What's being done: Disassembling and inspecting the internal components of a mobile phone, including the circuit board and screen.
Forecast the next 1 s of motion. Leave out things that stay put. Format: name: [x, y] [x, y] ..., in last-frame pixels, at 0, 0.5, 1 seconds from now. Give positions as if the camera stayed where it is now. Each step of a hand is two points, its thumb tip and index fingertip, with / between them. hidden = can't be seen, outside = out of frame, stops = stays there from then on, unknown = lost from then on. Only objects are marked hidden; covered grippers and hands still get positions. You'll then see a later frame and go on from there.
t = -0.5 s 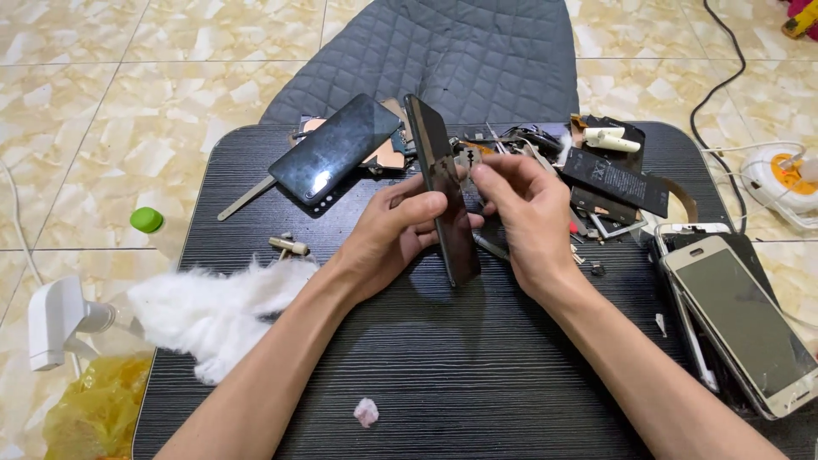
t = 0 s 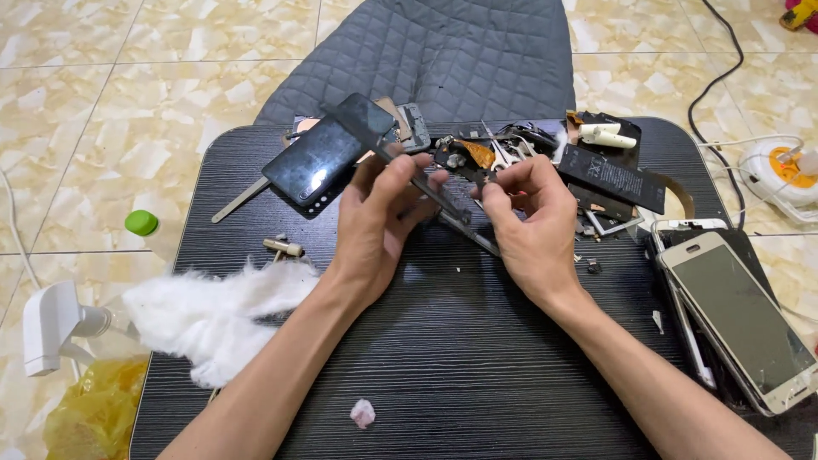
dark smartphone: [417, 180] [386, 157] [390, 155]
metal razor blade: [483, 185] [468, 194] [468, 194]
right hand: [486, 187]/[490, 186] [474, 201]/[477, 193] [472, 205]/[475, 191]

